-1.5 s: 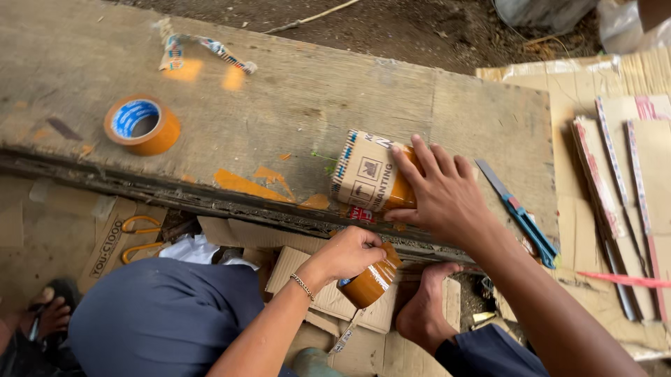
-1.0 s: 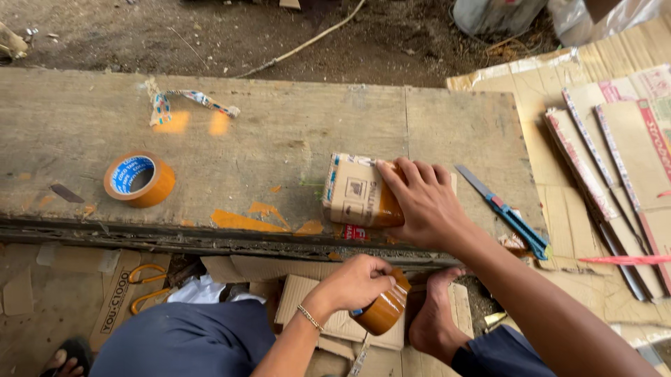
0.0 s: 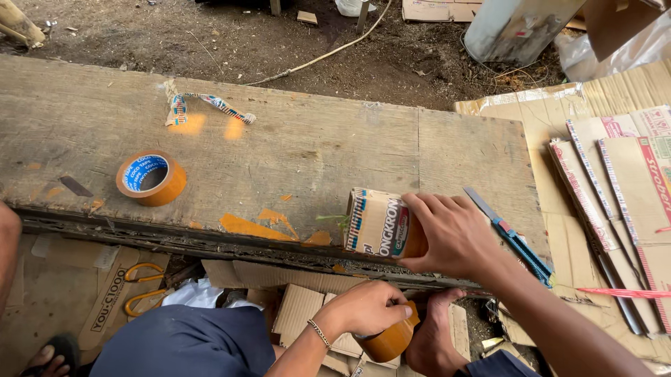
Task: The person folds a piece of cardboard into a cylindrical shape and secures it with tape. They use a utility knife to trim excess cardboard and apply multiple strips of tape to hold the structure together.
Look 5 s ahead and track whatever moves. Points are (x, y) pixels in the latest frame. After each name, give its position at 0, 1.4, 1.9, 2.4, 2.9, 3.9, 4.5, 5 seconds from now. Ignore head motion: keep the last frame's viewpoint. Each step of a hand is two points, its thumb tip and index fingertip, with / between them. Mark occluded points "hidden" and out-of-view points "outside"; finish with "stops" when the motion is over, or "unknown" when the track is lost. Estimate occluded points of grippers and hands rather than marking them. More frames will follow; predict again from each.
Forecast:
taped cardboard package: (409, 225) (425, 197) (442, 200) stops
brown packing tape roll: (387, 332) (305, 199) (300, 201) stops
left hand: (409, 312)/(403, 311) (327, 214)/(334, 199) (358, 221)/(359, 194) (389, 256)/(388, 247) (407, 265)/(414, 261) (415, 258)/(418, 261) (413, 265)/(416, 269) (408, 266)/(410, 269)
right hand: (400, 266)/(405, 191) (444, 216)/(469, 198) (460, 237)/(441, 232) (450, 262)/(448, 253) (431, 274)/(429, 264) (434, 271)/(431, 265) (422, 263)/(420, 262) (414, 265)/(414, 268)

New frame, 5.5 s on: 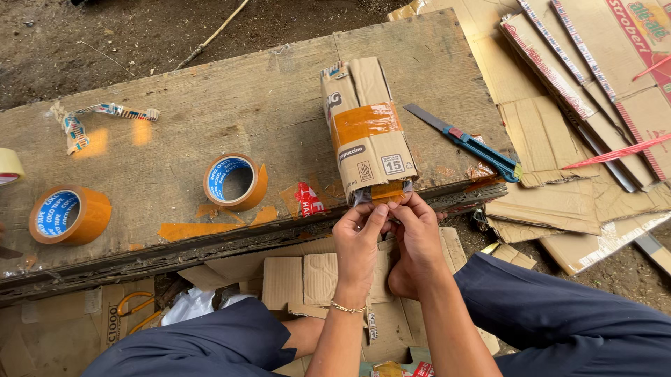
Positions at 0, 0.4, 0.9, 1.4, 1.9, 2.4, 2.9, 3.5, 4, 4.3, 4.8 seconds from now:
left hand: (380, 209)/(383, 206) (380, 203)/(385, 208) (383, 205)/(385, 208) (381, 211)/(378, 212) (380, 212)/(381, 213) (367, 217)/(367, 218) (391, 209)/(397, 209) (396, 207)/(397, 204) stops
right hand: (392, 203)/(392, 202) (393, 200)/(392, 206) (397, 206)/(396, 212) (397, 215)/(396, 218) (397, 217)/(394, 207) (388, 213)/(389, 212) (393, 226)/(391, 223) (404, 205)/(404, 200) (402, 205)/(404, 202) stops

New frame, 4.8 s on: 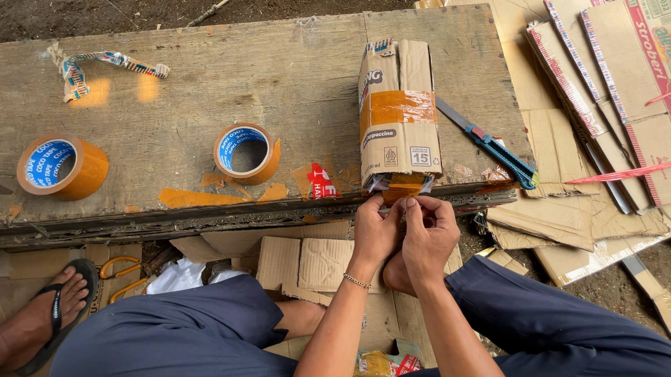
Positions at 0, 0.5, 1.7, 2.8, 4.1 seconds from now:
right hand: (412, 199)/(414, 202) (411, 200)/(413, 203) (410, 204)/(410, 205) (411, 204)/(412, 205) (403, 210)/(404, 209)

